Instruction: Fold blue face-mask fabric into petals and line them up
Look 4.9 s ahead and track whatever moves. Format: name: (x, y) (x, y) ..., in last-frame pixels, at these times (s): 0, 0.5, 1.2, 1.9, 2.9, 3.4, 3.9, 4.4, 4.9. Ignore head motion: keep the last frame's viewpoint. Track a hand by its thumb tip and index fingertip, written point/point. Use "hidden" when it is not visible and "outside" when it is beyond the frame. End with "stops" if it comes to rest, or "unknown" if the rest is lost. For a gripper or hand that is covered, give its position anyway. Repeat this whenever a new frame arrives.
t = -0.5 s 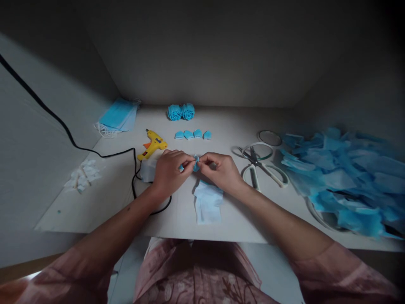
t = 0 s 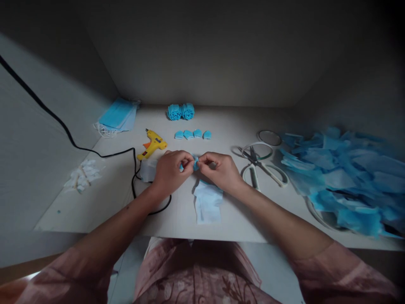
folded blue fabric petal: (196, 164) (196, 161) (196, 160) (207, 148) (201, 152) (203, 153) (201, 162) (202, 160) (195, 161)
folded blue fabric petal: (181, 167) (181, 167) (181, 167) (181, 167) (181, 167) (184, 161) (190, 161) (193, 159) (190, 155)
left hand: (190, 162)/(192, 165) (193, 160)/(192, 160) (187, 159)/(188, 161) (85, 176)/(87, 182) (177, 154)/(180, 158) (179, 155)/(178, 155) (191, 153)/(188, 153) (192, 155)/(193, 161) (187, 155)/(188, 160)
right hand: (199, 164)/(198, 167) (201, 160)/(200, 164) (201, 159)/(201, 163) (212, 147)/(210, 149) (206, 151)/(206, 150) (209, 152)/(208, 151) (206, 160)/(204, 158) (206, 158)/(205, 157) (199, 164)/(196, 165)

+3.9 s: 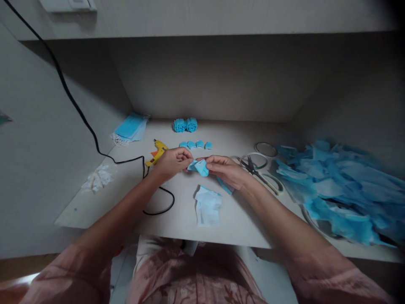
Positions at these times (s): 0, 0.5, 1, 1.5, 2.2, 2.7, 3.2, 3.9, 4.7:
left hand: (193, 161)/(191, 160) (194, 162)/(195, 168) (190, 162)/(190, 167) (192, 166)/(194, 168) (194, 166)/(195, 171) (191, 162)/(190, 166) (195, 165)/(193, 171) (191, 159)/(193, 165) (189, 161)/(190, 165)
right hand: (206, 166)/(205, 165) (206, 164)/(205, 164) (200, 170)/(198, 170) (201, 169)/(201, 163) (204, 168)/(201, 161) (213, 151)/(209, 149) (199, 168)/(204, 170) (203, 163)/(205, 167) (203, 165)/(201, 161)

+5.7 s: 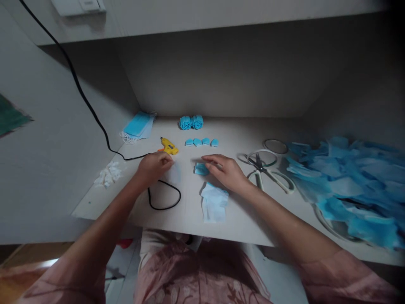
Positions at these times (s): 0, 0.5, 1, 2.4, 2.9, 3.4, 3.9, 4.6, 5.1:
blue and white mask fabric square: (173, 171) (203, 166) (208, 164) (207, 147) (210, 157) stops
left hand: (172, 162)/(170, 166) (193, 150)/(196, 147) (201, 167)/(200, 167) (210, 150)/(212, 148) (204, 152)/(206, 159) (206, 154)/(208, 158) (206, 154)/(208, 158) (205, 152)/(208, 155) (204, 151)/(207, 155)
right hand: (207, 165)/(200, 158) (208, 163)/(206, 167) (209, 161)/(209, 167) (214, 156)/(206, 150) (221, 148)/(216, 147) (218, 150)/(215, 153) (218, 149)/(217, 152) (217, 151)/(217, 159) (217, 151)/(218, 160)

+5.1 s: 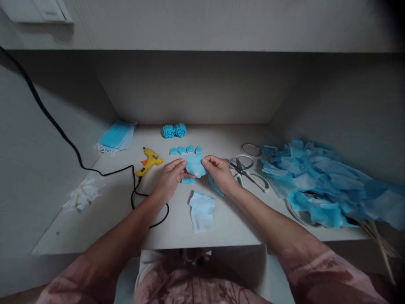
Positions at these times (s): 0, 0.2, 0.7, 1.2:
blue and white mask fabric square: (195, 165) (195, 166) (198, 161) (186, 165)
left hand: (189, 161)/(192, 164) (189, 161)/(192, 164) (182, 157)/(187, 163) (188, 167)/(188, 162)
right hand: (201, 160)/(203, 168) (201, 161)/(200, 164) (203, 159)/(201, 161) (193, 174)/(187, 167)

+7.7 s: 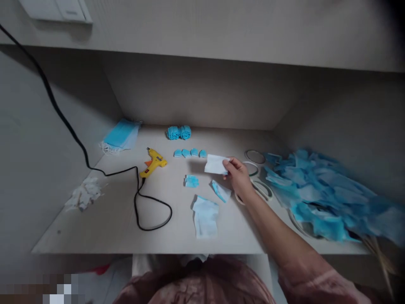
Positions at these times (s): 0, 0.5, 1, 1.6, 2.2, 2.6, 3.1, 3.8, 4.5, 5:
blue and white mask fabric square: (216, 165) (229, 160) (221, 167) (207, 180) (181, 173) (182, 175) (182, 175) hidden hidden hidden
white-handled scissors: (256, 186) (256, 186) (256, 186) (256, 186) (256, 186) (256, 186) (249, 184) (261, 180) (235, 157) (233, 155)
thin white tape roll: (250, 170) (250, 170) (250, 170) (250, 170) (250, 170) (250, 170) (249, 170) (211, 160) (212, 166) (200, 158)
right hand: (224, 161)/(225, 164) (236, 156)/(236, 159) (227, 161)/(223, 162) (213, 171)/(207, 166) (240, 154)/(235, 148) (270, 170)/(263, 166) (243, 192)/(246, 180) (266, 184)/(251, 171) (226, 158)/(223, 152) (230, 158)/(224, 153)

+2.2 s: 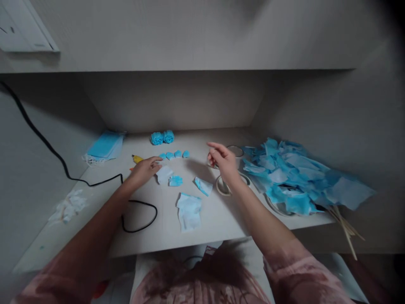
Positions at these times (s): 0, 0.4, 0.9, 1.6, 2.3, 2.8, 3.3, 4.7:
white-handled scissors: (225, 182) (225, 182) (227, 176) (225, 168) (201, 151) (200, 149) (192, 173) (190, 173)
thin white tape roll: (225, 164) (225, 164) (225, 163) (183, 157) (186, 162) (175, 157) (165, 154) (182, 163)
left hand: (161, 165)/(163, 161) (160, 162)/(162, 155) (219, 165)/(219, 161) (176, 141)/(179, 155) (168, 162)/(174, 150) (168, 164)/(169, 169) (157, 155)/(165, 168) (175, 171)/(177, 178)
right hand: (211, 149)/(207, 144) (238, 159)/(233, 157) (223, 184)/(226, 173) (230, 170)/(222, 162) (196, 153)/(197, 149) (199, 153)/(197, 151) (201, 170)/(188, 180) (194, 173)/(183, 181)

